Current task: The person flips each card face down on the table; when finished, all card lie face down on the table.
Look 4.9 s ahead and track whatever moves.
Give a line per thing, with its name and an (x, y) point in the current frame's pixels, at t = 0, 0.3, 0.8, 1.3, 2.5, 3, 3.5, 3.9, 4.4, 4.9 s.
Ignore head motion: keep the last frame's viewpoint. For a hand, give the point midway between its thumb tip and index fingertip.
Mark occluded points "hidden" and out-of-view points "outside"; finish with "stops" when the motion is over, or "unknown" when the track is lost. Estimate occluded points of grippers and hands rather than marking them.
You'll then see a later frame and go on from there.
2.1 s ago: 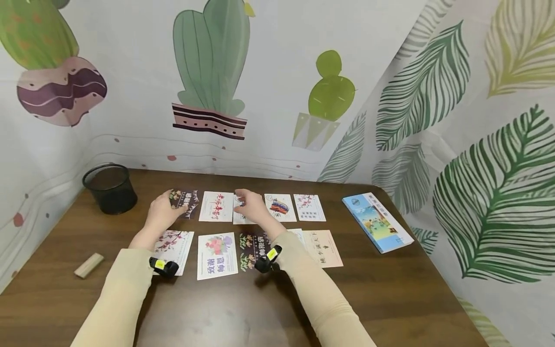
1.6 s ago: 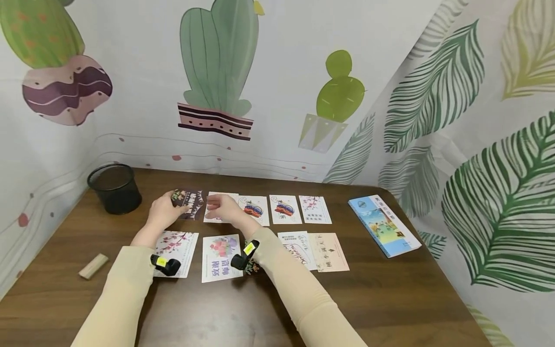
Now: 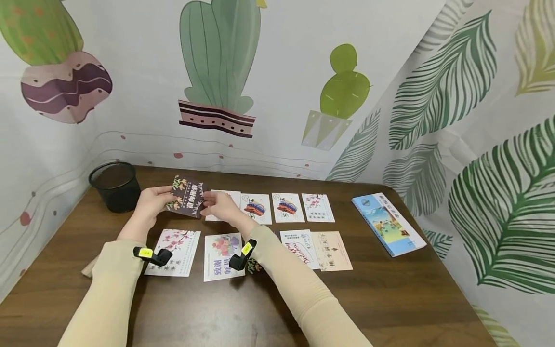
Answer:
left hand: (174, 190) (176, 184) (190, 188) (192, 188) (176, 201) (177, 201) (177, 202) (194, 193) (217, 199) (218, 203)
right hand: (200, 202) (186, 191) (187, 185) (199, 190) (203, 204) (204, 206) (209, 203) (232, 201) (241, 205) (238, 206)

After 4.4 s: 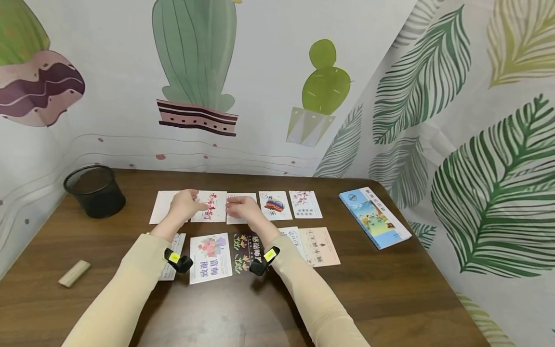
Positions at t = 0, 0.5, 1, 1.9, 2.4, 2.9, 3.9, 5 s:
white card with red calligraphy: (209, 205) (209, 205) (209, 205) (208, 205) (208, 203) (209, 202) (213, 191) (207, 204)
left hand: (202, 200) (203, 204) (201, 198) (210, 202) (209, 200) (208, 198) (216, 186) (193, 201)
right hand: (227, 205) (224, 206) (223, 207) (224, 207) (224, 201) (222, 202) (213, 194) (217, 210)

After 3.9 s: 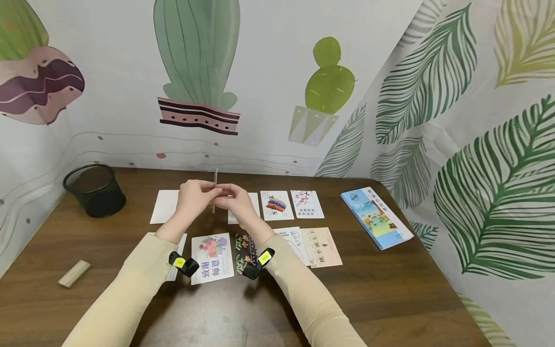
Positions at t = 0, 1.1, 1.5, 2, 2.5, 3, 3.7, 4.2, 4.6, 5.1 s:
white card with red calligraphy: (215, 191) (208, 204) stops
left hand: (217, 186) (195, 200) (194, 203) (198, 198) (226, 203) (236, 206) (249, 215) (250, 219) (252, 213) (250, 205)
right hand: (215, 193) (218, 210) (219, 211) (224, 208) (258, 200) (260, 208) stops

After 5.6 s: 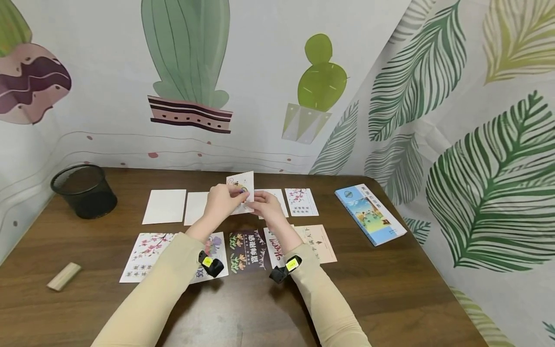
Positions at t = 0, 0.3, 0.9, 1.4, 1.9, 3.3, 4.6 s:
white card with red and blue picture: (241, 193) (240, 191) (243, 195) (237, 203) (238, 206) stops
left hand: (247, 191) (246, 190) (234, 190) (224, 200) (223, 205) (264, 206) (268, 200)
right hand: (249, 198) (245, 197) (247, 198) (250, 206) (249, 207) (290, 202) (286, 204)

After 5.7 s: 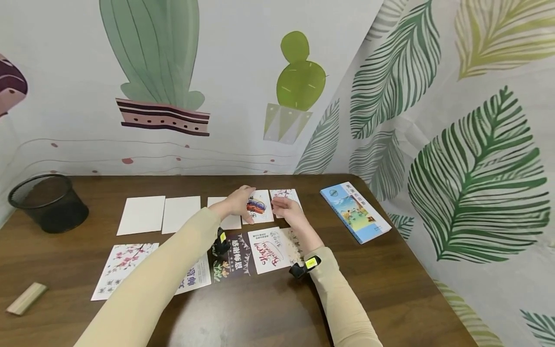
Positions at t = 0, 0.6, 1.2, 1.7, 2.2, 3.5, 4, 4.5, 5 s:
white card with red and blue picture: (258, 206) (259, 203) (259, 199) (259, 195) (259, 193) (256, 207) stops
left hand: (257, 204) (256, 201) (262, 196) (268, 197) (264, 192) (246, 209) (246, 210) (246, 206) (260, 203)
right hand: (274, 204) (271, 200) (269, 200) (266, 199) (261, 197) (270, 205) (270, 207) (272, 204) (296, 199)

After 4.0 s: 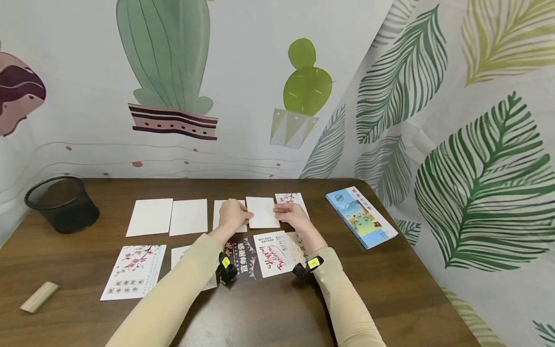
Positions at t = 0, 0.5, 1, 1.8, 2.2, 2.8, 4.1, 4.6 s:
small white card with pink blossoms: (291, 205) (291, 205) (291, 205) (292, 206) (293, 206) (293, 204) (280, 194) (274, 192)
left hand: (252, 214) (252, 209) (266, 207) (288, 210) (289, 212) (288, 213) (281, 200) (281, 196)
right hand: (275, 210) (278, 208) (302, 203) (309, 205) (308, 207) (305, 204) (287, 200) (277, 202)

